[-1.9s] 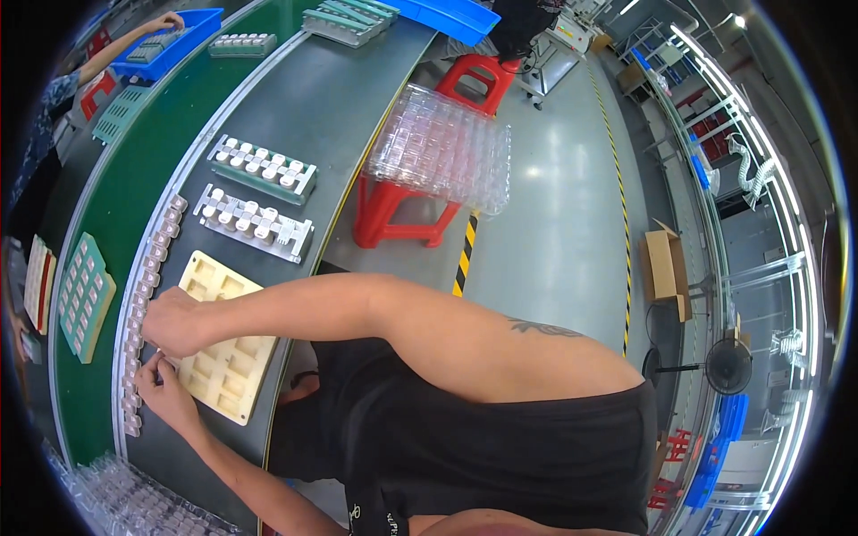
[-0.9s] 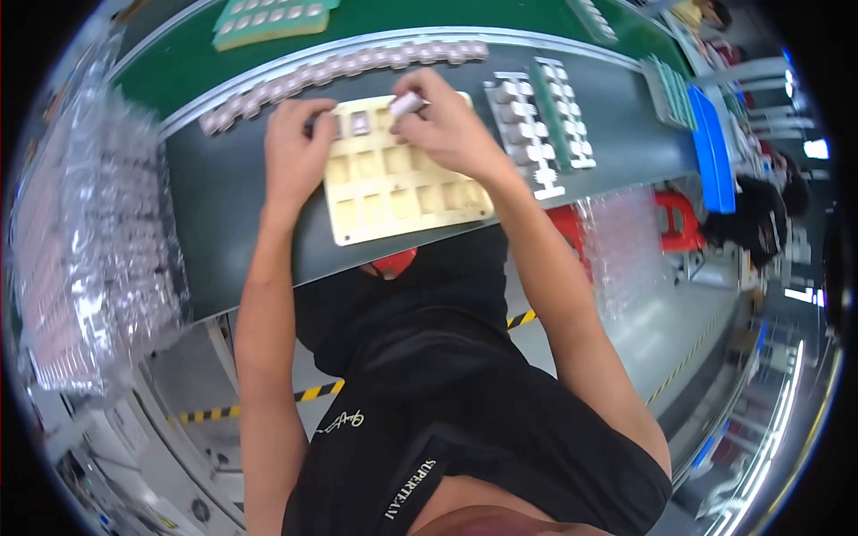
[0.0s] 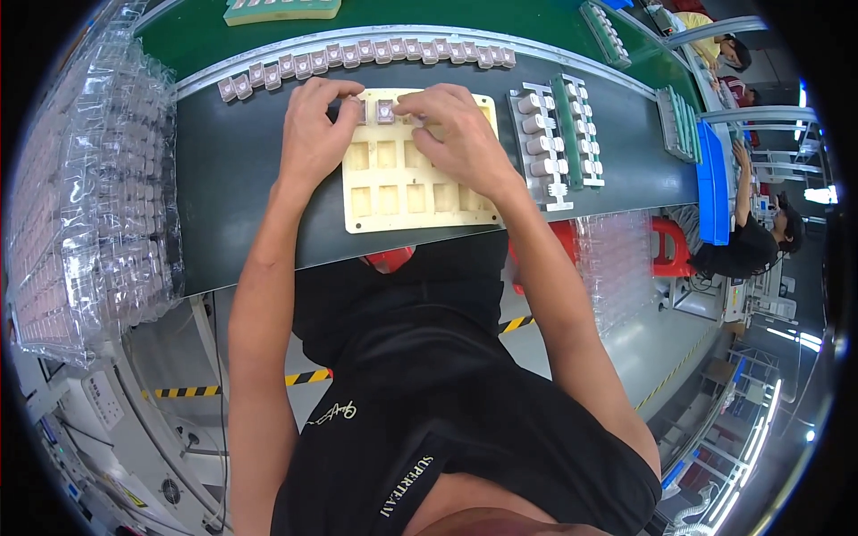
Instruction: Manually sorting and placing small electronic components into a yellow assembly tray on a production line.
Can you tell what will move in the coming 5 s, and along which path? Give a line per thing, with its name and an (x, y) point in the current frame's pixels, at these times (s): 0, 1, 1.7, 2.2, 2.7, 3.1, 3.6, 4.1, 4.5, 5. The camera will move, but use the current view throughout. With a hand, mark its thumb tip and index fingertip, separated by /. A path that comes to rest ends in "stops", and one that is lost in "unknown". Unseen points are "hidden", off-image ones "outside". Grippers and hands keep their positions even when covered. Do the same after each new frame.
small pink component: hidden hidden hidden (552, 156) (461, 103) (430, 102) (431, 108) (437, 111) stops
small pink component: hidden hidden hidden (564, 158) (530, 131) (453, 109) (462, 114) stops
small pink component: hidden hidden hidden hidden hidden hidden hidden (531, 137) (476, 93) (471, 114)
small pink component: hidden hidden hidden hidden hidden hidden hidden (552, 144) (551, 127) (488, 153)
left hand: (354, 100)/(357, 91) (354, 100)/(357, 90) (330, 102)/(334, 88) (545, 172)/(540, 161) (459, 106)/(453, 88) (428, 93)/(429, 88) (422, 91)/(422, 88) (537, 142)/(524, 131) (481, 98)/(479, 86) (471, 97)/(464, 97)
right hand: (421, 128)/(407, 109) (419, 104)/(407, 84) (466, 132)/(471, 97) (550, 165)/(558, 147) (522, 123)/(520, 106) (456, 97)/(447, 92) (496, 100)/(495, 93) (554, 139)/(556, 137) (550, 131)/(546, 116) (485, 145)/(485, 135)

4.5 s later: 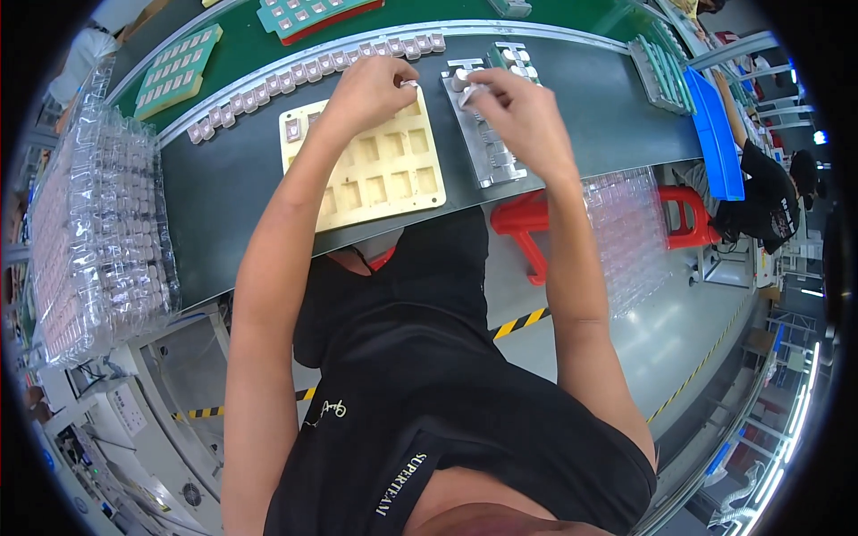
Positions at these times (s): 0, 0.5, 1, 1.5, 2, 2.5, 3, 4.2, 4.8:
small pink component: (409, 84) (413, 106) stops
small pink component: (471, 94) (420, 139) stops
small pink component: hidden hidden (469, 94) (411, 80) (371, 148) (368, 148) hidden (370, 149) (370, 149)
small pink component: hidden hidden hidden (482, 74) (485, 70) (388, 135) (395, 143) stops
small pink component: hidden hidden hidden (461, 79) (461, 79) (461, 79) (461, 79) (454, 78) (342, 160)
left hand: (410, 88)/(411, 78) (406, 90)/(402, 92) (471, 102)/(457, 94) (416, 92)/(410, 80) (359, 137)/(356, 136) (372, 152)/(366, 139) (373, 155)/(368, 154) (318, 144)/(314, 135) (271, 173)/(272, 164)
right hand: (479, 99)/(475, 87) (421, 131)/(423, 122) (488, 84)/(498, 79) (479, 70)/(486, 76) (485, 74)/(493, 71) (399, 130)/(395, 116) (400, 126)/(399, 122) (457, 76)/(458, 61) (359, 162)/(344, 155)

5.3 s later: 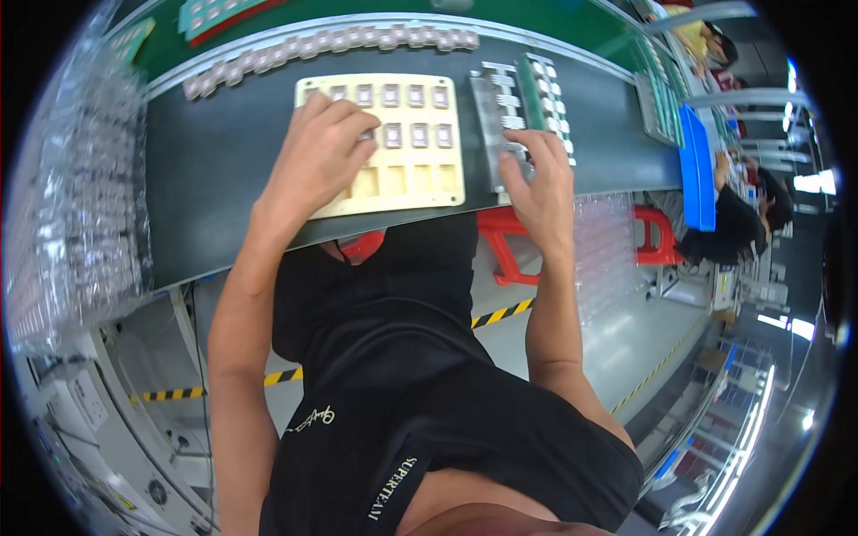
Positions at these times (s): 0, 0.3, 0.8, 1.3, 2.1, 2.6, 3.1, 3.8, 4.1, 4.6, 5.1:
silver metal fixture: (501, 127) (505, 126) (510, 109) (611, 97) (659, 112) (652, 107) stops
silver metal fixture: (551, 107) (551, 107) (551, 107) (551, 107) (551, 107) (546, 98) (528, 131) (529, 128) (541, 131) (523, 132) (523, 130)
green clamp strip: (531, 99) (531, 99) (531, 99) (531, 99) (531, 99) (533, 111) (502, 148) (509, 122) (521, 124) (505, 124) (508, 118)
green clamp strip: hidden hidden hidden hidden hidden hidden hidden hidden hidden (551, 143) (586, 124)
left hand: (368, 142)/(372, 124) (364, 149)/(370, 129) (246, 124)/(247, 111) (218, 138)/(218, 127) (265, 128)/(268, 118) (251, 123)/(256, 116) (441, 125)/(448, 101) (519, 145)/(500, 120) (528, 138)/(510, 118) (504, 132)/(490, 121) (491, 131)/(479, 107)
right hand: (508, 159)/(511, 136) (507, 174)/(530, 145) (491, 142)/(516, 106) (606, 108)/(624, 95) (657, 127)/(657, 115) (539, 106)/(559, 70) (545, 123)/(552, 96) (547, 129)/(534, 123) (556, 132)/(544, 126) (538, 133)/(526, 129) (582, 127)/(571, 113)

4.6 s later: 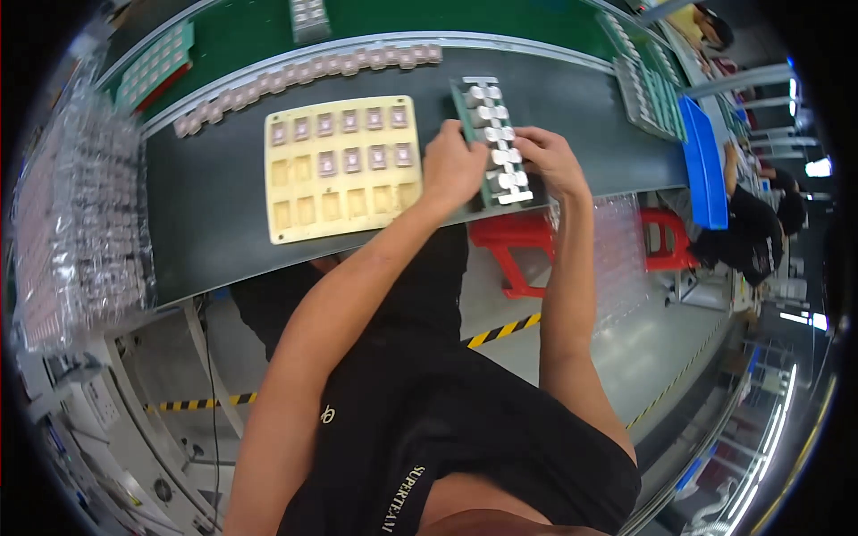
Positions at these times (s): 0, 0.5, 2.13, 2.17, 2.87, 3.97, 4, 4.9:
green clamp strip: (471, 134) (451, 129) (634, 93) (635, 93) stops
green clamp strip: (517, 147) (552, 121) (637, 98) (639, 97) (644, 92) stops
small pink component: hidden hidden hidden hidden hidden (501, 177) (501, 176) (299, 151)
small pink component: hidden hidden hidden hidden hidden (518, 176) (520, 176) (407, 153)
left hand: (476, 142)/(463, 133) (451, 144)/(439, 121) (206, 144)/(190, 118) (200, 154)/(185, 130) (201, 187)/(189, 166) (491, 199)/(495, 172) (494, 197)/(497, 169) (302, 155)/(304, 136)
right hand: (514, 138)/(504, 135) (559, 125)/(548, 113) (631, 119)/(637, 115) (635, 115)/(641, 112) (638, 100)/(645, 99) (511, 185)/(516, 171) (511, 186)/(518, 170) (422, 156)/(419, 137)

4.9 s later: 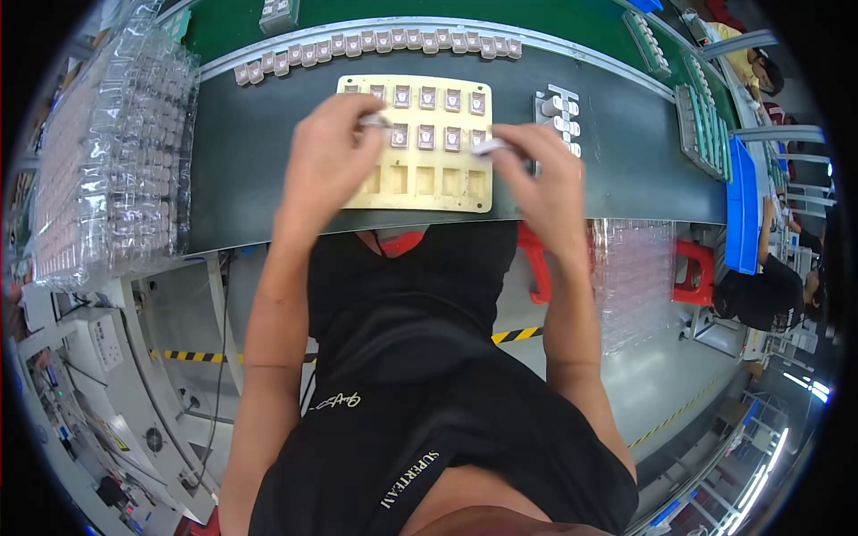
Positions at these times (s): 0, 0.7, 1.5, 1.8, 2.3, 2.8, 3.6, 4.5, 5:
small pink component: (374, 121) (351, 134) stops
small pink component: (488, 146) (374, 136) stops
small pink component: hidden hidden hidden hidden (557, 164) (497, 153) (453, 180) (448, 181) (444, 178)
small pink component: hidden hidden hidden hidden (574, 168) (560, 164) (476, 183) stops
left hand: (375, 125)/(378, 106) (345, 124)/(352, 117) (351, 126)/(352, 115) (329, 126)/(334, 110) (564, 177)/(559, 161) (496, 158)/(500, 141) (453, 164)/(454, 157) (450, 186)/(451, 159) (449, 192)/(449, 168)
right hand: (498, 152)/(498, 132) (381, 121)/(381, 115) (378, 119)/(379, 112) (484, 123)/(484, 112) (572, 170)/(567, 163) (570, 173)/(567, 151) (484, 172)/(487, 170) (570, 180)/(573, 173) (580, 186)/(582, 179)

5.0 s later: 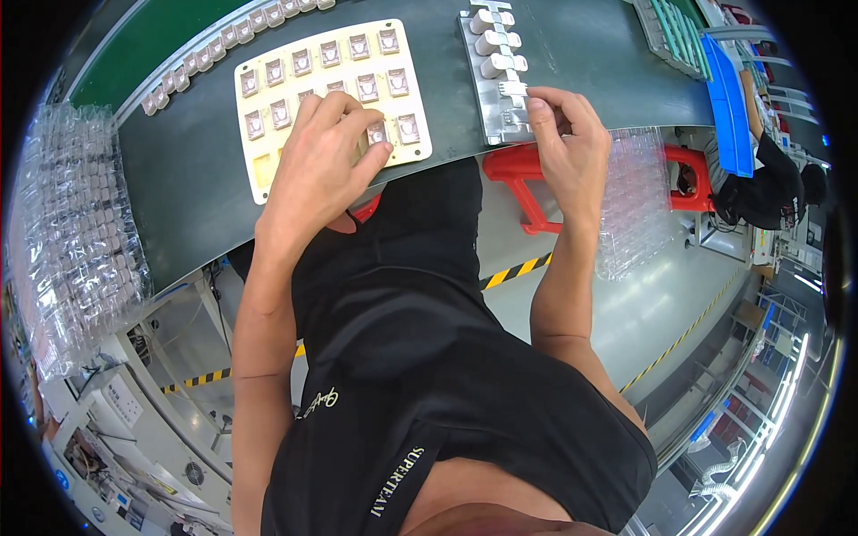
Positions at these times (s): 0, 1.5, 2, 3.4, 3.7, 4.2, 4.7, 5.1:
small pink component: hidden (410, 79) (326, 146) (316, 146) hidden hidden hidden hidden
small pink component: hidden (501, 64) (348, 143) hidden hidden hidden hidden hidden
small pink component: hidden hidden hidden (494, 34) (472, 27) (252, 158) (269, 168) (270, 168)
small pink component: hidden hidden hidden (507, 38) (551, 33) (295, 150) (293, 161) (290, 161)
left hand: (382, 148)/(375, 121) (405, 86)/(406, 65) (314, 143)/(315, 131) (496, 43)/(484, 30) (470, 31)/(461, 19) (254, 156)/(252, 147) (263, 160)/(259, 152) (250, 160)/(250, 146)
right hand: (535, 101)/(536, 93) (516, 62)/(509, 42) (355, 131)/(356, 120) (508, 39)/(507, 42) (560, 35)/(554, 26) (298, 157)/(300, 140) (293, 144)/(296, 135) (297, 138)/(301, 124)

